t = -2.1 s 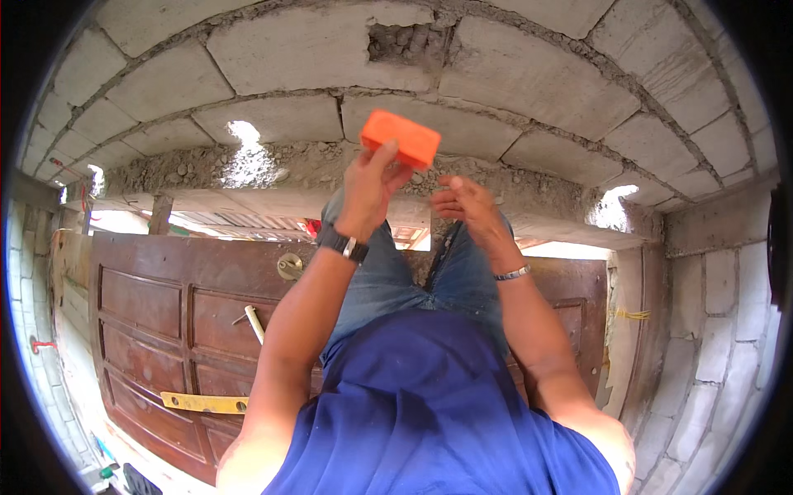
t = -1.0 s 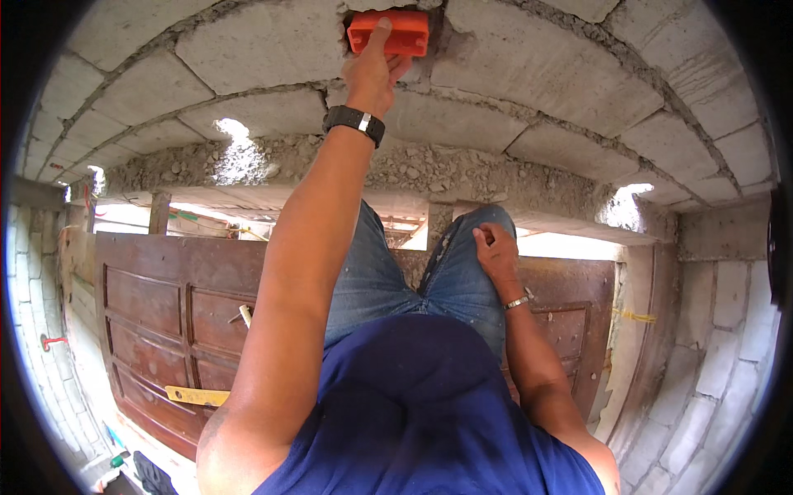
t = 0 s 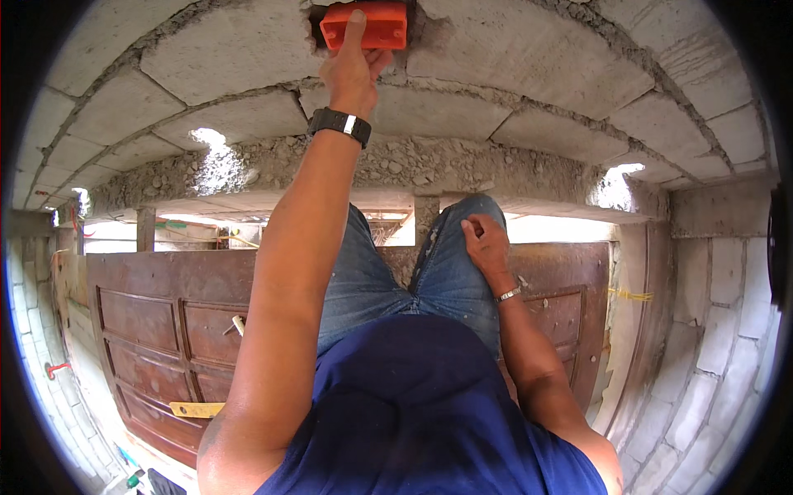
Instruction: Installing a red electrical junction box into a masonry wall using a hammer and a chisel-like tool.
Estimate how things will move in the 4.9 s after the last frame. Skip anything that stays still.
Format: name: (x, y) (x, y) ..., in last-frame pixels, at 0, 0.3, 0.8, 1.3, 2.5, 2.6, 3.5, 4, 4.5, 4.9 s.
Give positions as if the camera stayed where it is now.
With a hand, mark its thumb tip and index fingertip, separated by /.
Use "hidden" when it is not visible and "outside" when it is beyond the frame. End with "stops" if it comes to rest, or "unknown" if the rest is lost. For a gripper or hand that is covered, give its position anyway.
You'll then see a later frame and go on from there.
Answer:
red plastic junction box: (364, 26) (368, 27) (363, 25) (364, 28) (340, 69) (333, 83) (198, 306) (198, 323) stops
white pipe-handled chisel tool: (239, 327) (239, 327) (239, 327) (239, 327) (239, 327) (239, 327) (239, 327) (239, 327) (227, 341) (212, 339)
left hand: (362, 20)/(362, 27) (363, 17)/(363, 26) (361, 13)/(360, 21) (362, 14)/(361, 22) (317, 60)/(324, 63) (312, 77)/(318, 79) (207, 305)/(189, 304) (251, 337)/(243, 348) (253, 351)/(257, 358) (236, 352)/(240, 352)
right hand: (465, 224)/(472, 221) (466, 223)/(472, 220) (465, 223)/(471, 220) (465, 224)/(471, 222) (469, 226)/(473, 224) (470, 225)/(473, 223) (320, 241)/(323, 221) (295, 313)/(290, 292) (304, 334)/(302, 327) (304, 335)/(298, 330)

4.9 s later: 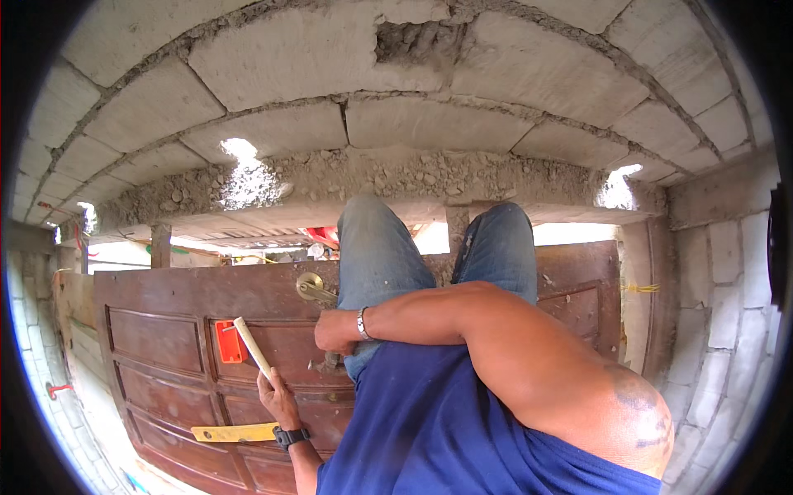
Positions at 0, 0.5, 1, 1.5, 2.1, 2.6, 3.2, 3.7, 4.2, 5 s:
white pipe-handled chisel tool: (258, 354) (239, 313) (414, 103) (431, 71) (432, 71) (441, 66) (428, 66) (426, 67) (440, 63) (431, 77)
claw hammer: (331, 359) (321, 301) (547, 181) (573, 148) (566, 139) (570, 71) (491, 37) (605, 7) (485, 51) (489, 61)
left hand: (273, 371)/(275, 370) (255, 330)/(260, 332) (405, 142)/(392, 155) (425, 106)/(431, 131) (427, 108)/(429, 130) (435, 98)/(427, 124) (432, 97)/(423, 118) (429, 94)/(421, 116) (431, 87)/(422, 110) (426, 104)/(416, 123)
right hand: (345, 347)/(338, 343) (348, 316)/(352, 298) (521, 211)/(515, 207) (553, 182)/(544, 184) (539, 169)/(537, 173) (518, 90)/(531, 86) (503, 70)/(519, 65) (505, 60)/(526, 47) (510, 72)/(520, 57) (503, 89)/(519, 83)

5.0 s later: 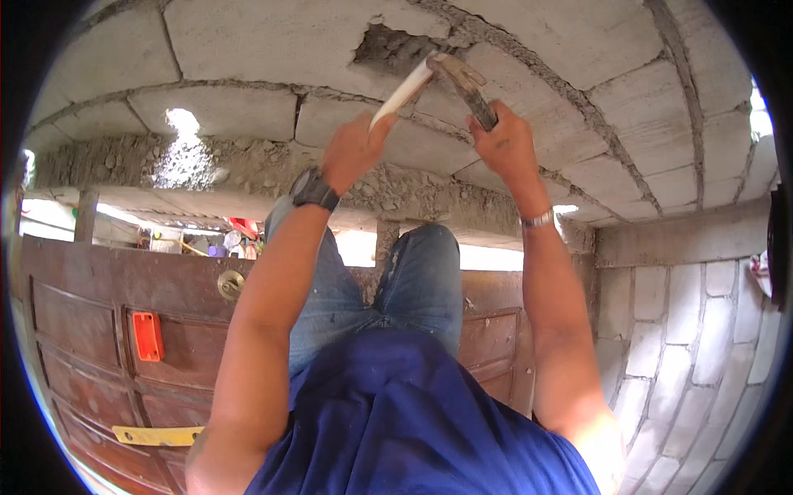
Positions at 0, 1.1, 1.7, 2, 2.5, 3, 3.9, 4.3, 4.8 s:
white pipe-handled chisel tool: (404, 93) (416, 107) (402, 94) (411, 88) (419, 90) (423, 89) (393, 120) (343, 168) (192, 235)
claw hammer: (470, 93) (512, 209) (519, 208) (523, 186) (477, 102) (592, 135) (469, 205) (461, 210) (395, 239)
left hand: (390, 119)/(372, 135) (400, 134)/(375, 135) (395, 122)/(368, 124) (404, 120)/(380, 131) (418, 119)/(393, 134) (418, 118)/(388, 125) (387, 147)/(361, 153) (338, 201)/(317, 202) (202, 268)/(191, 271)
right hand: (474, 123)/(491, 120) (485, 225)/(481, 229) (485, 216)/(483, 218) (474, 171)/(483, 171) (462, 128)/(475, 125) (510, 143)/(519, 142) (450, 216)/(457, 210) (442, 223)/(447, 224) (389, 256)/(403, 258)

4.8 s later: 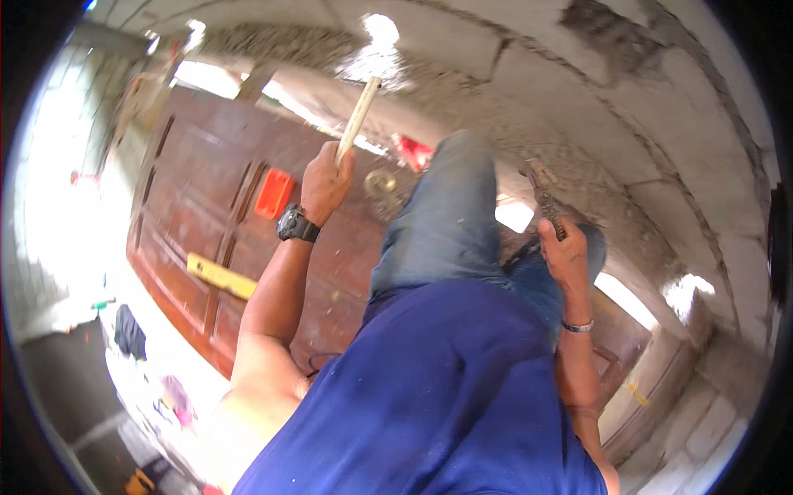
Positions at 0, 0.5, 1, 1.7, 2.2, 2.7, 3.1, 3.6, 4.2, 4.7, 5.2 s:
red plastic junction box: (274, 193) (274, 193) (276, 187) (410, 109) (587, 31) (588, 29) (585, 27) (578, 29) (581, 31) (578, 27) (587, 36)
white pipe-handled chisel tool: (356, 124) (299, 268) stops
claw hammer: (548, 208) (345, 278) (358, 273) stops
left hand: (354, 154)/(341, 154) (302, 289)/(293, 291) (284, 199)/(259, 184) (402, 113)/(404, 102) (598, 25)/(593, 31) (604, 23)/(589, 30) (599, 18)/(587, 30) (591, 19)/(582, 28) (598, 25)/(584, 28) (595, 22)/(584, 28) (602, 28)/(598, 44)
right hand: (536, 221)/(547, 232) (375, 280)/(372, 263) (425, 229)/(424, 210) (562, 235)/(571, 228) (560, 233)/(564, 236) (563, 233)/(566, 235) (562, 231)/(565, 235) (562, 232)/(564, 235) (565, 232)/(568, 235) (562, 229)/(565, 231) (569, 231)/(571, 232)

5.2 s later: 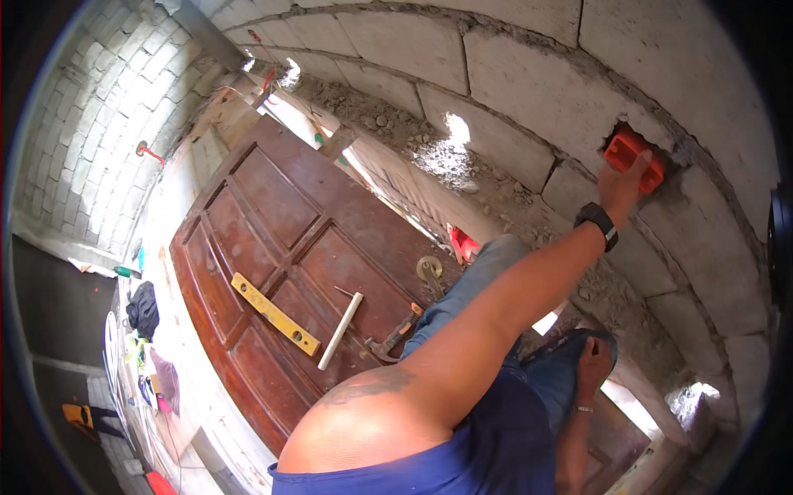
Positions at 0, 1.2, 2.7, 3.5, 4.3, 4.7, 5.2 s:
red plastic junction box: (633, 162) (642, 175) (639, 162) (628, 191) (340, 255) stops
claw hammer: (394, 338) (394, 338) (394, 338) (394, 338) (394, 338) (410, 321) (405, 311)
left hand: (646, 155)/(641, 169) (653, 163)/(647, 174) (647, 154)/(636, 157) (622, 183)/(614, 180) (365, 265)/(344, 253) (410, 332)/(403, 324) (403, 324)/(405, 307)
right hand: (591, 340)/(593, 341) outside (565, 364)/(567, 365) (568, 364)/(570, 365) (544, 326)/(545, 330) (527, 330)/(529, 332) (448, 316)/(452, 288)

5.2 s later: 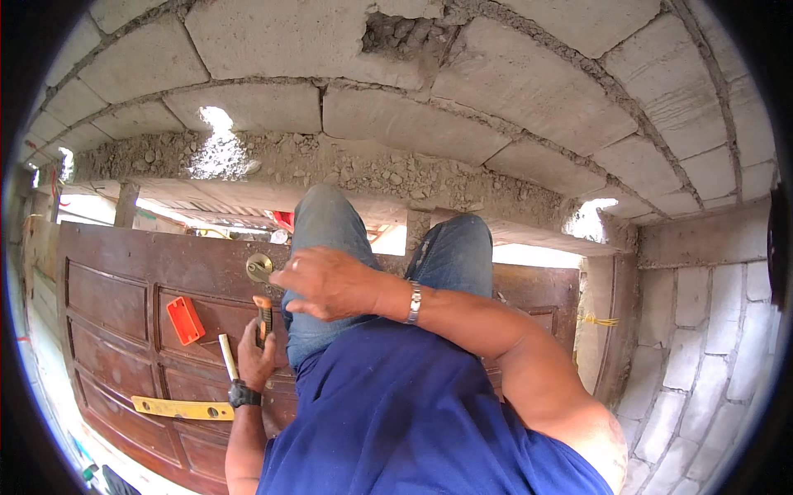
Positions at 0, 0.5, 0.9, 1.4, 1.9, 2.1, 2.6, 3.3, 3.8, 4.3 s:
claw hammer: (264, 324) (330, 272) (389, 131) (453, 62) (437, 66) (316, 196) (389, 127) (320, 122) (428, 69) (445, 90)
left hand: (272, 336)/(263, 321) (344, 281)/(340, 259) (254, 256)/(242, 249) (257, 273)/(248, 260) stops
right hand: (295, 305)/(278, 277) (357, 278)/(343, 254) (404, 171)/(420, 153) (473, 95)/(475, 85) (464, 96)/(470, 85) (401, 149)/(399, 136) (452, 103)/(450, 96) (396, 122)/(403, 102) (444, 105)/(454, 96) (463, 125)/(470, 114)

